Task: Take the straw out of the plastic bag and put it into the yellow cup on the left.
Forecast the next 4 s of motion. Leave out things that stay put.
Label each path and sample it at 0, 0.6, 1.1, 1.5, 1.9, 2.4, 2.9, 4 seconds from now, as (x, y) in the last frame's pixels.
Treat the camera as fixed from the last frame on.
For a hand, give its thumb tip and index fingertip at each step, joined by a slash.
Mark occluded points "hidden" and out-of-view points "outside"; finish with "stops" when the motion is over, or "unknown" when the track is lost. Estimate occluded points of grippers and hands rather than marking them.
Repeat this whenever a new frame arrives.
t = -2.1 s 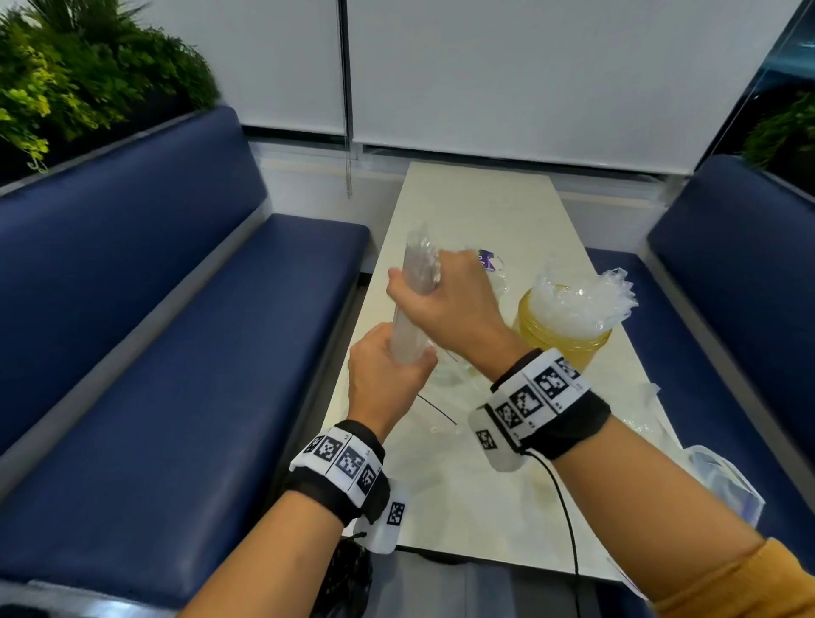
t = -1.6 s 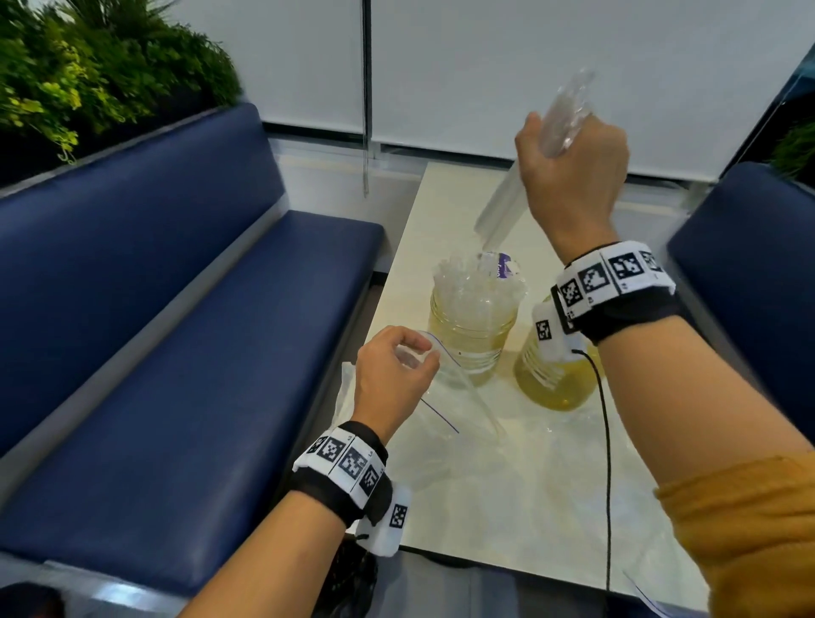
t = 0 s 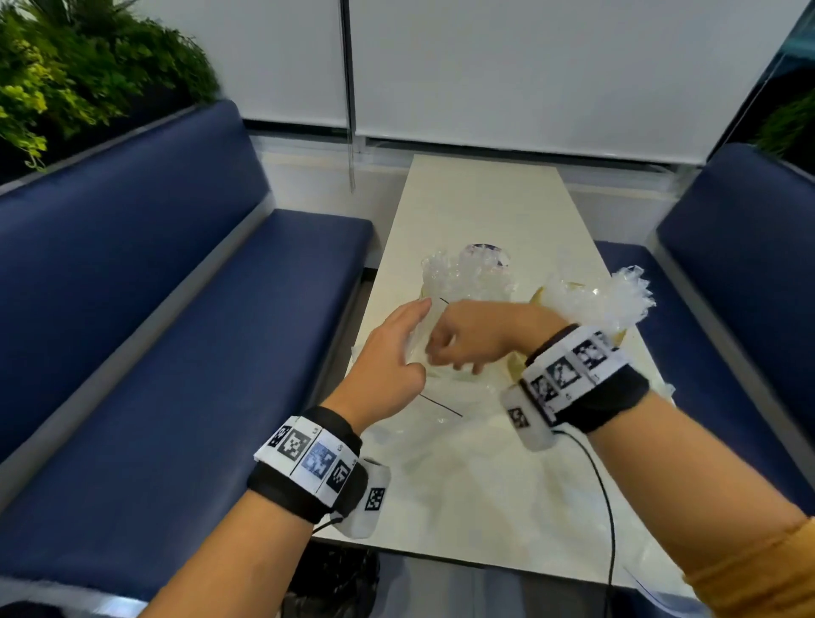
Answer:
bundle of clear wrapped straws: hidden hidden hidden (420, 360) (412, 348) (399, 330) (475, 169) hidden
clear plastic zip bag: (427, 389) (430, 407) (436, 414) (414, 409) (419, 413) (417, 416) (423, 411) (430, 386)
left hand: (410, 369)/(428, 303) (419, 389)/(437, 319) (440, 392)/(437, 325) (443, 363)/(422, 348) (431, 340)/(408, 371) (406, 337)/(413, 356) (427, 343)/(415, 345) (401, 342)/(428, 308)
right hand: (431, 358)/(433, 361) (438, 408)/(432, 395) (449, 392)/(425, 377) (438, 341)/(412, 338) (384, 274)/(384, 312) (370, 315)/(417, 338) (464, 127)/(481, 169) (464, 249)/(464, 245)

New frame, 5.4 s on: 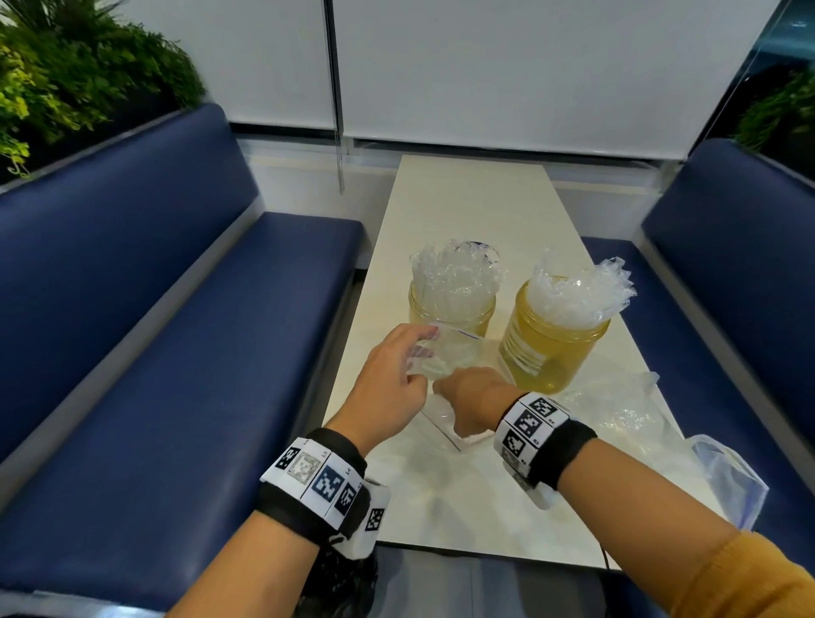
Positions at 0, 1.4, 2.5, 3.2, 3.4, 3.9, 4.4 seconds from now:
bundle of clear wrapped straws: hidden (416, 315) (454, 236) (456, 237) (453, 242) (445, 279) hidden
clear plastic zip bag: (436, 395) (419, 415) (406, 395) (416, 391) (416, 388) (416, 391) (417, 383)
left hand: (415, 374)/(441, 329) (429, 351)/(426, 349) (401, 363)/(389, 323) (407, 361)/(397, 323) (408, 361)/(398, 323) (403, 358)/(399, 323) (369, 366)/(399, 313)
right hand: (460, 420)/(443, 395) (381, 326)/(417, 325) (438, 228)/(459, 238) (434, 227)/(467, 139) (440, 200)/(444, 167) (441, 212)/(441, 224) (433, 250)/(436, 257)

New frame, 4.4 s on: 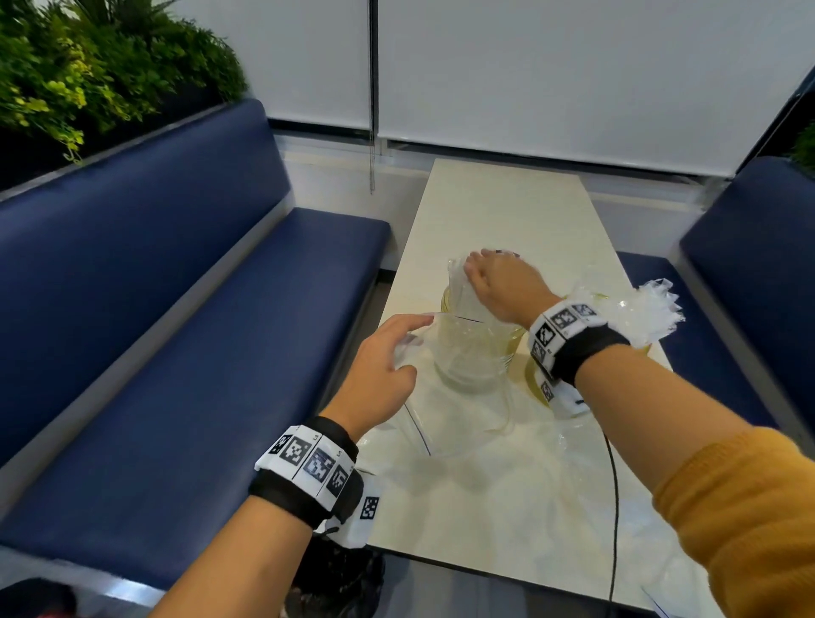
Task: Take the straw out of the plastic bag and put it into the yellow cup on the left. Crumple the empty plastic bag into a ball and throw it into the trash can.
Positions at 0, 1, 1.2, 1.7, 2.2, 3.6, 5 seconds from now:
clear plastic zip bag: (448, 395) (486, 412) (505, 415) (500, 416) (508, 417) (555, 386) (553, 451)
clear plastic zip bag: (630, 529) (630, 529) (630, 529) (630, 529) (630, 529) (630, 529) (612, 541)
left hand: (400, 374)/(434, 322) (438, 377)/(480, 333) (452, 388)/(492, 337) (429, 406)/(504, 394) (485, 427)/(431, 414) (486, 333)/(478, 349) (546, 398)/(559, 394)
right hand: (470, 259)/(472, 267) (617, 286)/(635, 288) (587, 282)/(591, 267) (563, 342)/(550, 340) (609, 312)/(617, 348) (698, 333)/(677, 372) (628, 445)/(617, 399)

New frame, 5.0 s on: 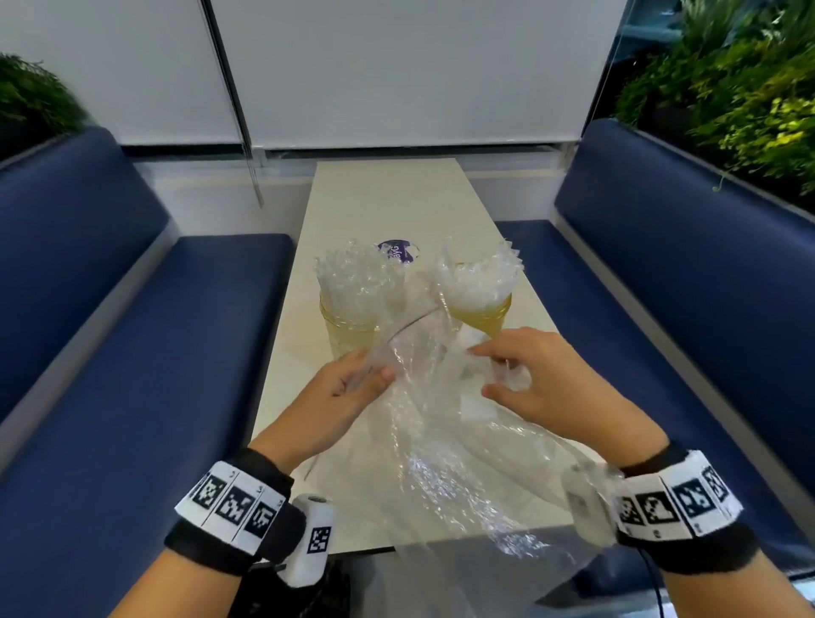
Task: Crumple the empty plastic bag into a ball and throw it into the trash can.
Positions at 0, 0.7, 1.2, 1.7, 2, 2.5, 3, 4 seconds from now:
clear plastic zip bag: (414, 414) (366, 385) (334, 424) (324, 422) (351, 406) (347, 425) (339, 413) hidden
clear plastic zip bag: (490, 478) (407, 471) (375, 488) (379, 473) (403, 411) (404, 421) (414, 422) hidden
left hand: (396, 368)/(414, 361) (279, 358)/(273, 323) (297, 352)/(304, 357) (264, 380)/(283, 361) (263, 404)/(280, 404) (291, 435)/(287, 451) (259, 385)/(266, 381) unknown
right hand: (481, 390)/(466, 352) (506, 289)/(508, 274) (375, 419)/(357, 386) (422, 429)/(382, 360) (447, 334)/(388, 342) (403, 422)/(362, 328) (395, 373)/(389, 377) unknown

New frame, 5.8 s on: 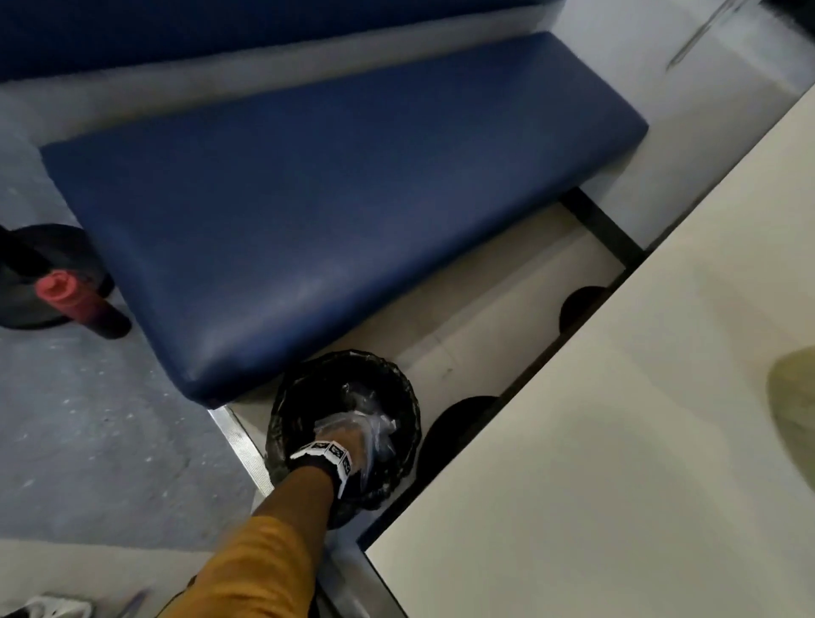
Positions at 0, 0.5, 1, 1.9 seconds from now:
pale yellow cup of straws: (796, 414) (796, 414) (796, 414) outside

